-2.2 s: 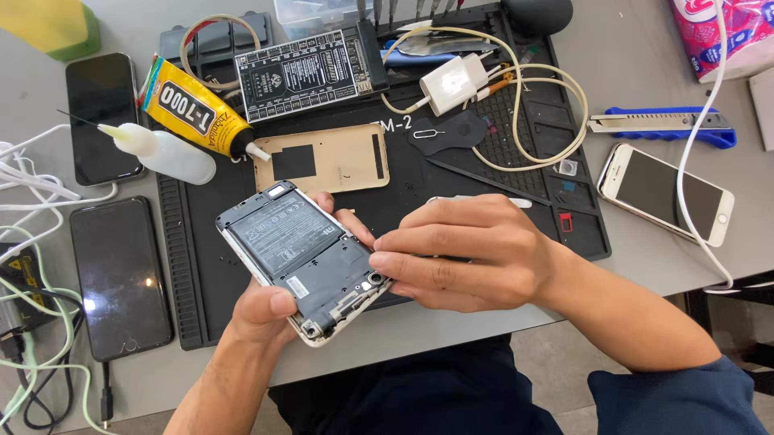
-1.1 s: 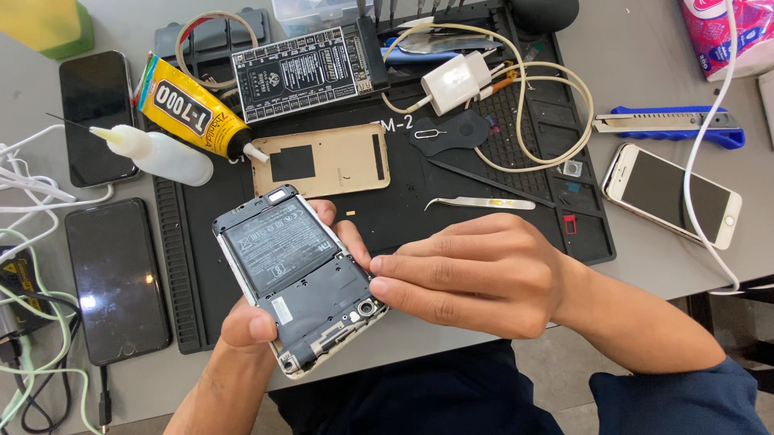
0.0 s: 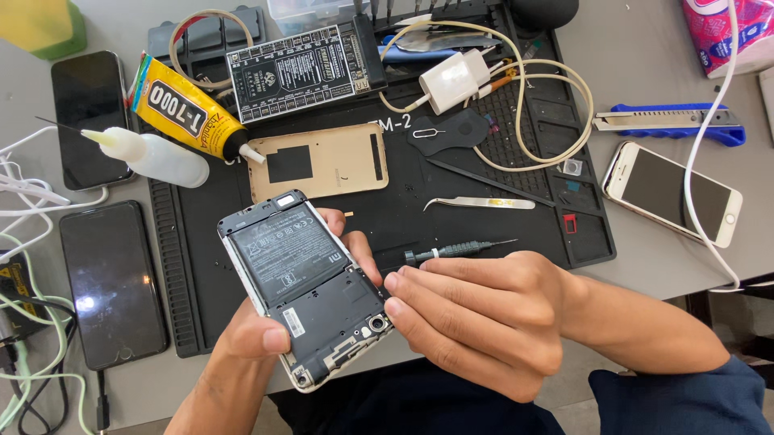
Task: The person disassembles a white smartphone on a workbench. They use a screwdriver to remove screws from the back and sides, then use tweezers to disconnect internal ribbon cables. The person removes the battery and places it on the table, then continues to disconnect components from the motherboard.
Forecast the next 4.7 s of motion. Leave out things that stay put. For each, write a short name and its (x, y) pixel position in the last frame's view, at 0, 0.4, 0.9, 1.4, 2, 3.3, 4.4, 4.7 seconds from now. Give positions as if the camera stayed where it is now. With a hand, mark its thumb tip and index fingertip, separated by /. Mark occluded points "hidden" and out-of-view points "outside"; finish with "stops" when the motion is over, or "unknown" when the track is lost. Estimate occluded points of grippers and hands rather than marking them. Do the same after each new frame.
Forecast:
opened white smartphone: (305, 288) (294, 299) (310, 333) (369, 345) (380, 354) (386, 365) (316, 351) (212, 326)
black motherboard cover plate: (329, 329) (330, 342) (387, 296) (403, 285) (410, 297) (415, 306) (405, 300) (435, 207)
narrow black speaker module: (261, 210) (241, 219) (225, 382) hidden hidden hidden hidden hidden
left hand: (280, 339)/(342, 230) (274, 370)/(331, 249) (398, 361)/(320, 281) (350, 365)/(384, 302) (358, 381)/(393, 315) (372, 410)/(400, 330) (402, 343)/(293, 334) (343, 335)/(182, 278)
right hand: (415, 325)/(395, 306) (408, 343)/(398, 313) (394, 293)/(408, 255) (399, 289)/(411, 263) (409, 298)/(426, 279) (414, 323)/(431, 287) (416, 316)/(439, 274) (452, 173)/(469, 146)

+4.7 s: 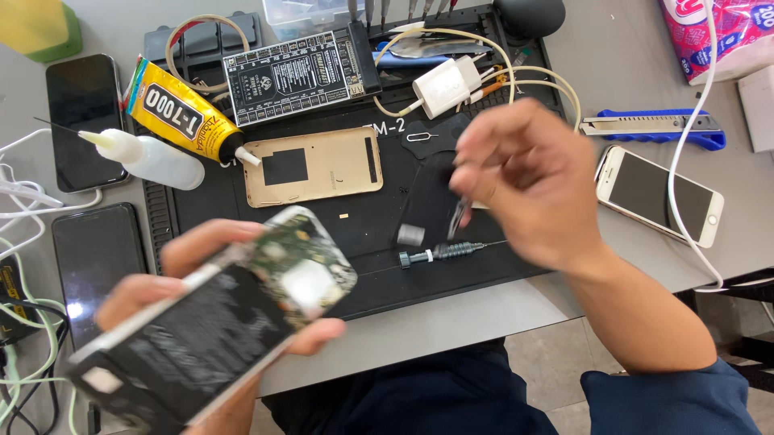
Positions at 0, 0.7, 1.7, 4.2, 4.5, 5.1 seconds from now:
opened white smartphone: (215, 326) (106, 264) outside (295, 259) (291, 259) (320, 284)
black motherboard cover plate: (433, 208) (359, 180) (241, 251) (203, 230) stops
narrow black speaker module: hidden (7, 255) outside (308, 197) (322, 208) (368, 248)
left hand: (344, 335)/(186, 278) (79, 293)/(128, 190) outside/(3, 163) (299, 266)/(300, 208) (304, 277)/(293, 213) (327, 330)/(332, 229)
right hand: (450, 175)/(465, 149) (385, 173)/(379, 159) (250, 230)/(239, 223) (518, 409)/outside (392, 258)/(381, 256) (387, 290)/(344, 219)

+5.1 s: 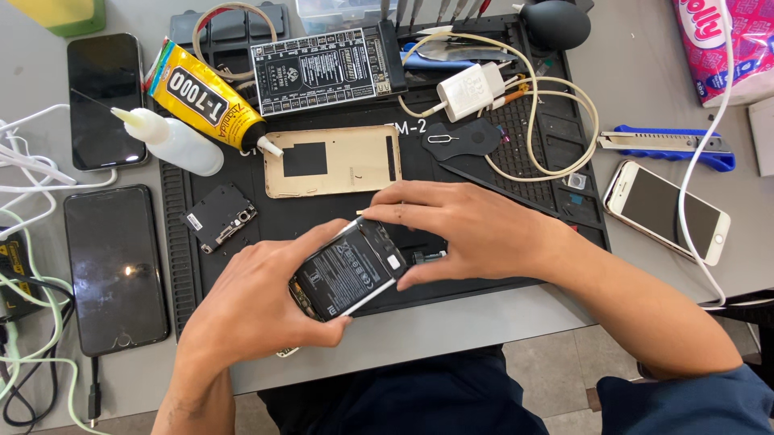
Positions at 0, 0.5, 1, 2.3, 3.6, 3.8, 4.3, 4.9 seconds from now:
opened white smartphone: (335, 278) (341, 287) (338, 283) (329, 257) (328, 287) (330, 289) (316, 306) (316, 305)
narrow black speaker module: (385, 245) (393, 259) (388, 252) (394, 231) (378, 250) (380, 253) (381, 275) (379, 273)
left hand: (338, 325)/(348, 224) (343, 340)/(359, 232) (340, 331)/(352, 226) (341, 240)/(363, 218) (344, 331)/(349, 211) (334, 338)/(362, 212) (341, 342)/(369, 260) (335, 346)/(366, 259)
right hand: (402, 288)/(364, 215) (408, 300)/(373, 233) (397, 287)/(371, 218) (394, 240)/(409, 221) (412, 288)/(405, 244) (407, 289)/(398, 246) (416, 283)/(395, 285) (427, 298)/(392, 282)

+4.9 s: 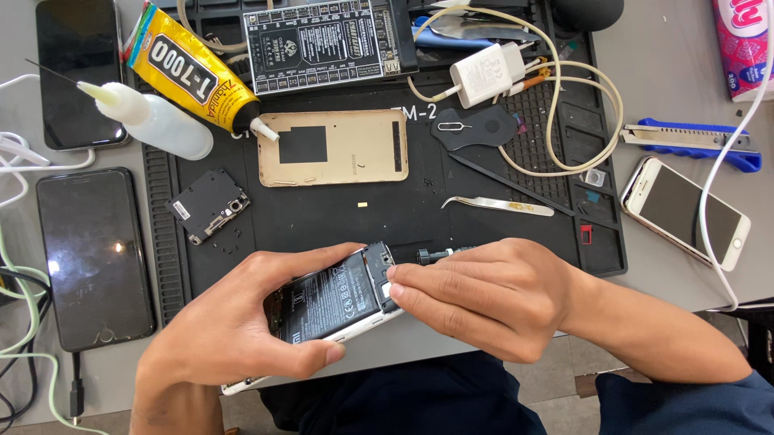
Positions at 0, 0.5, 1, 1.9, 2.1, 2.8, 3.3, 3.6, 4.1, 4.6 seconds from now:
opened white smartphone: (312, 309) (311, 308) (312, 358) (317, 374) (319, 371) (335, 375) (325, 294) (343, 290) (328, 272) (336, 268)
narrow black speaker module: (382, 275) (380, 276) (377, 361) (379, 387) (383, 378) (398, 354) (435, 172) (415, 165) (424, 147) (419, 142)
left hand: (332, 351)/(367, 256) (331, 357)/(365, 248) (316, 432)/(377, 300) outside/(387, 323) outside/(384, 316) outside/(403, 327) (354, 342)/(367, 236) (366, 325)/(371, 231) (352, 305)/(350, 216) (357, 296)/(353, 212)
right hand: (436, 309)/(397, 288) (423, 311)/(399, 294) (445, 335)/(402, 318) (432, 398)/(403, 379) (449, 404)/(401, 373) (453, 355)/(422, 330) (447, 160)/(453, 177) (426, 151)/(435, 169) (440, 131)/(444, 155) (431, 123)/(434, 139)

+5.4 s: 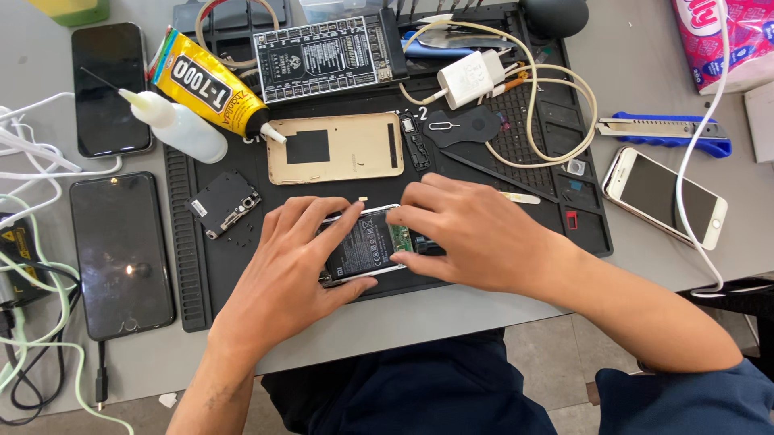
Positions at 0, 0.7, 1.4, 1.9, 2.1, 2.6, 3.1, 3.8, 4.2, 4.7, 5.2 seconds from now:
opened white smartphone: (351, 248) (340, 253) stops
left hand: (370, 282)/(363, 206) (316, 291)/(292, 228) (315, 288)/(304, 263) stops
right hand: (394, 261)/(395, 223) (334, 282)/(319, 242) (330, 217)/(304, 232) (318, 225)/(303, 233) (325, 219)/(305, 233) (344, 215)/(317, 232) (314, 228)/(308, 235) (332, 217)/(303, 239) (350, 206)/(300, 233) (344, 235)/(301, 260) (329, 244)/(310, 263)

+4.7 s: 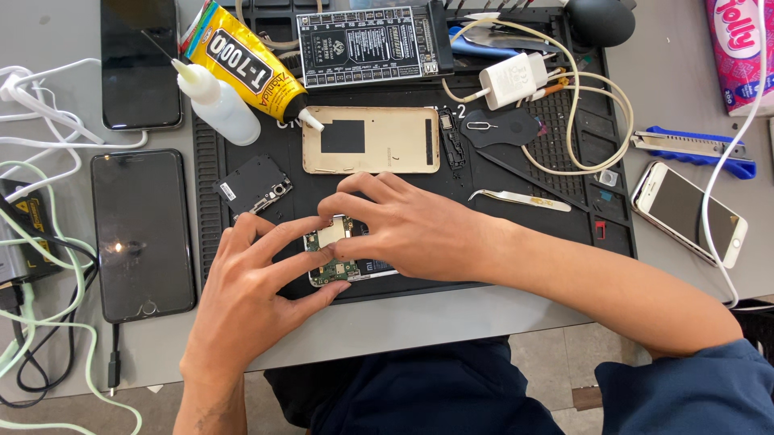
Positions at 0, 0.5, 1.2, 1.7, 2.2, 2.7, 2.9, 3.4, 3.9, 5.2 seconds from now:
opened white smartphone: (370, 248) (369, 249) (370, 247) (370, 249) (368, 249) (368, 248) (367, 247) (369, 250) (372, 251) (373, 210)
left hand: (345, 279)/(335, 251) (345, 282)/(334, 255) (346, 287)/(337, 252) (346, 285)/(333, 260) (344, 285)/(333, 257) (344, 284)/(333, 255) (344, 284)/(331, 258) (346, 285)/(337, 252) (345, 282)/(330, 226) (363, 265)/(343, 259)
right hand: (376, 226)/(333, 249) (362, 235)/(343, 253) (385, 222)/(342, 250) (353, 239)/(334, 248) (353, 231)/(334, 245) (340, 246)/(360, 256) (340, 246)/(344, 251) (352, 250)/(356, 233) (366, 291)/(351, 217) (381, 243)/(396, 241)

